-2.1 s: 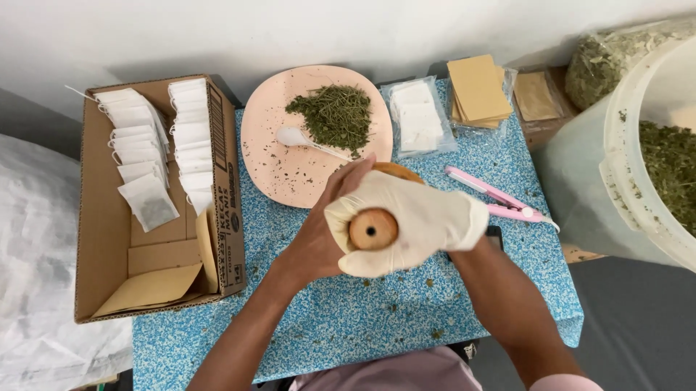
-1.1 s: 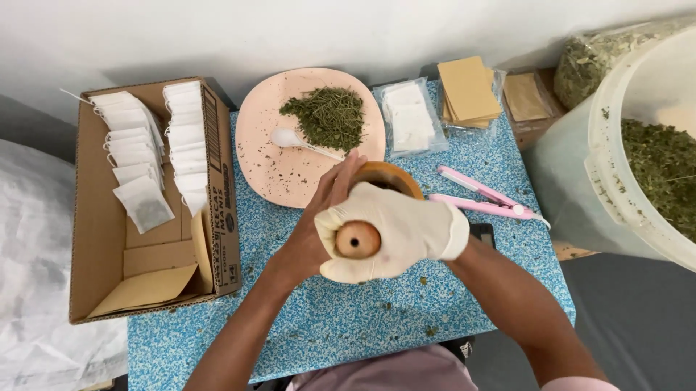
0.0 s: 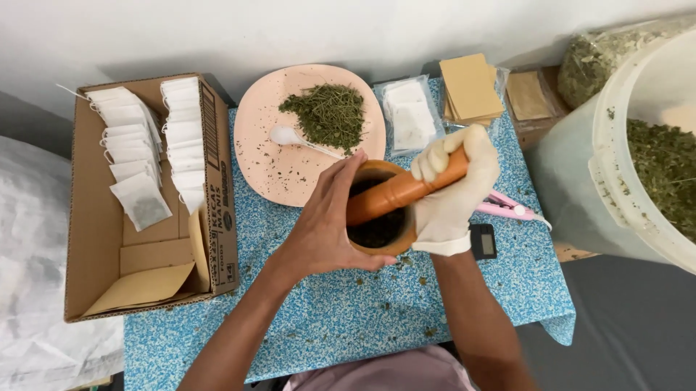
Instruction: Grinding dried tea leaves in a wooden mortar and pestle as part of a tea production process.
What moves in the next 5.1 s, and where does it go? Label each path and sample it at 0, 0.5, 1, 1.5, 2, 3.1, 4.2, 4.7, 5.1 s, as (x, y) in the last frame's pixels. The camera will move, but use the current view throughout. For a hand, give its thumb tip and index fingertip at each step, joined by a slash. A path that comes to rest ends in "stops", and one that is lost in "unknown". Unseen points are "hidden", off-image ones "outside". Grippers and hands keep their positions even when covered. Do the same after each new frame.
wooden pestle: (407, 188) (389, 227) (428, 194) (419, 196) (412, 187) (409, 173) (392, 174) (396, 160) (392, 184)
right hand: (473, 131)/(451, 155) (358, 174)/(368, 170) (465, 159)/(446, 179) (494, 164)/(466, 180) (476, 130)/(466, 154) (449, 121)/(436, 150) (394, 162)/(391, 178) (391, 109)/(396, 134) (372, 151)/(381, 174)

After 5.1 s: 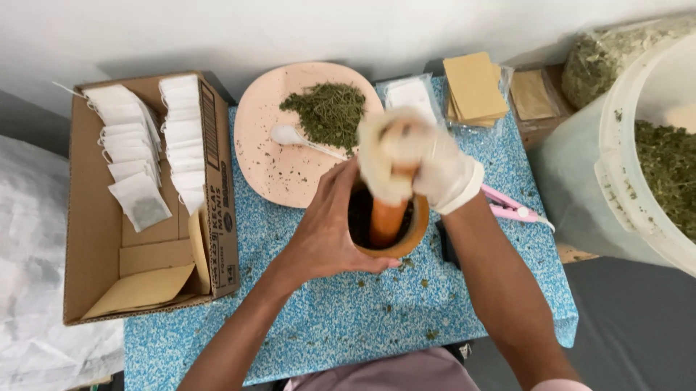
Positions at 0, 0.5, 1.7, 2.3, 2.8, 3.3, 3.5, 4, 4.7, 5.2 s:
wooden pestle: (395, 189) (387, 191) (410, 174) (416, 195) (421, 177) (411, 186) (414, 197) (421, 178) (422, 189) (424, 179)
right hand: (374, 155)/(384, 177) (346, 194)/(361, 202) (444, 125)/(431, 149) (407, 151)/(413, 169) (459, 124)/(452, 145) (479, 131)/(454, 154) (445, 130)/(440, 152) (472, 125)/(453, 148) (481, 110)/(461, 137) (517, 124)/(480, 140)

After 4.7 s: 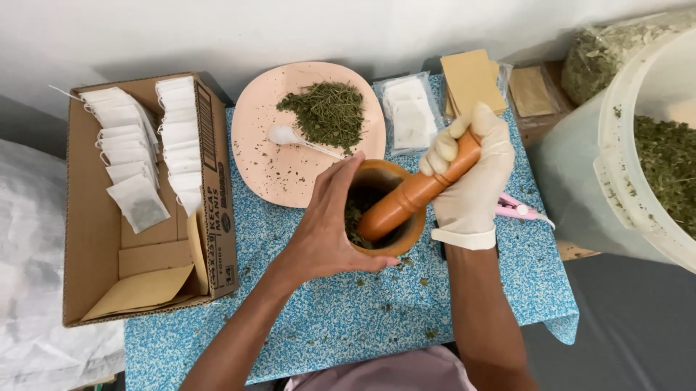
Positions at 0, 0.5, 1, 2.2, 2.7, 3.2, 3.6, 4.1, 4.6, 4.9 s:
wooden pestle: (420, 189) (421, 179) (446, 210) (428, 196) (401, 205) (399, 200) (401, 207) (391, 196) (403, 185) (404, 199)
right hand: (479, 109)/(459, 136) (515, 123)/(477, 140) (526, 192)/(493, 195) (468, 161)/(443, 169) (401, 174)/(400, 184) (374, 185)/(380, 187) (392, 181)/(395, 189) (385, 162)/(387, 169) (419, 147)/(407, 151) (412, 166)/(414, 175)

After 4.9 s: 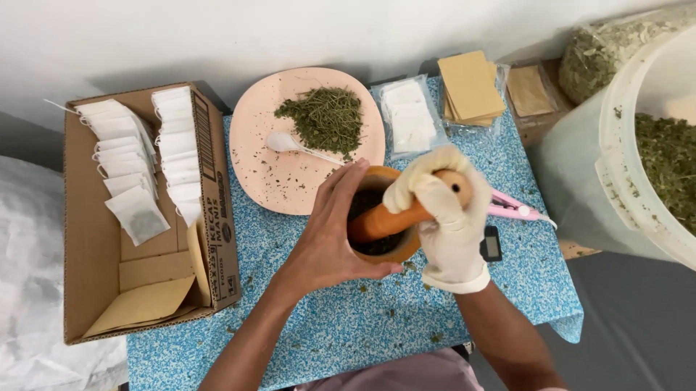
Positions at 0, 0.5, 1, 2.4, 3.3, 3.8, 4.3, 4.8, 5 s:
wooden pestle: (407, 211) (416, 219) (403, 201) (411, 197) (397, 206) (407, 186) (398, 223) (401, 180) (398, 182)
left hand: (399, 271)/(364, 164) (399, 269)/(365, 167) (398, 271)/(362, 166) (398, 271)/(363, 166) (399, 273)/(362, 164) (400, 276)/(368, 166) (400, 274)/(377, 174) (398, 277)/(367, 168) (397, 275)/(366, 167)
right hand: (415, 178)/(416, 186) (412, 186)/(411, 195) (373, 175)/(379, 177) (420, 160)/(419, 166) (390, 161)/(392, 177) (410, 141)/(408, 158) (368, 205)/(376, 218) (384, 120)/(390, 145) (377, 109)/(386, 137)

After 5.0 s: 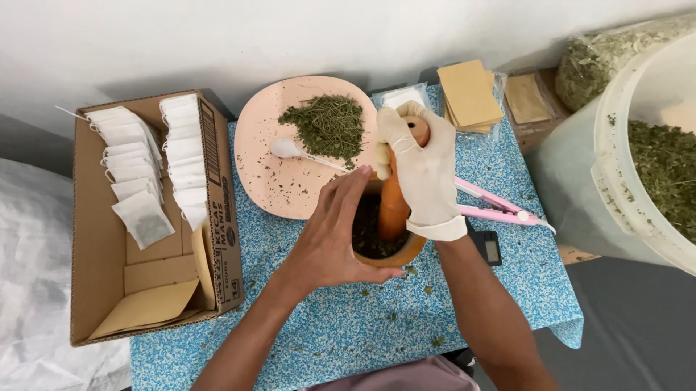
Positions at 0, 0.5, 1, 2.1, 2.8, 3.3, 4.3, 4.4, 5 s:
wooden pestle: (400, 185) (405, 193) (418, 197) (414, 202) (408, 213) (411, 218) (427, 222) (408, 210) (396, 206)
right hand: (380, 114)/(389, 142) (419, 115)/(419, 143) (428, 152)/(418, 168) (481, 143)/(460, 164) (454, 153)/(443, 173) (446, 186)/(427, 194) (437, 207)/(435, 218) (410, 195)/(411, 183) (385, 181)/(386, 186)

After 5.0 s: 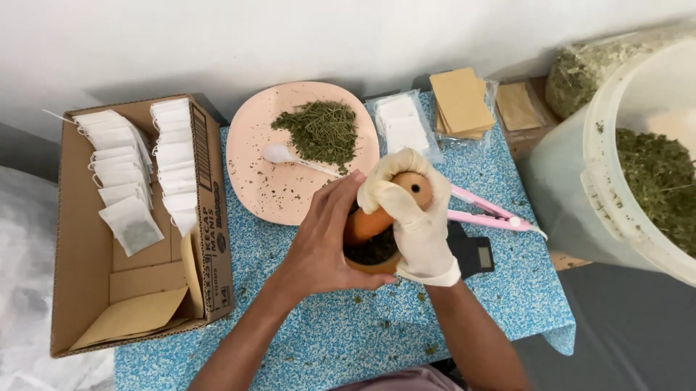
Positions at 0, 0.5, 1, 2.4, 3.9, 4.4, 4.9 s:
wooden pestle: (386, 212) (398, 202) (387, 206) (397, 221) (411, 221) (407, 209) (401, 213)
right hand: (375, 186)/(376, 191) (376, 177)/(383, 180) (380, 184)/(384, 189) (390, 195)/(389, 204) (387, 192)/(393, 199) (390, 177)/(392, 188) (385, 182)/(384, 197)

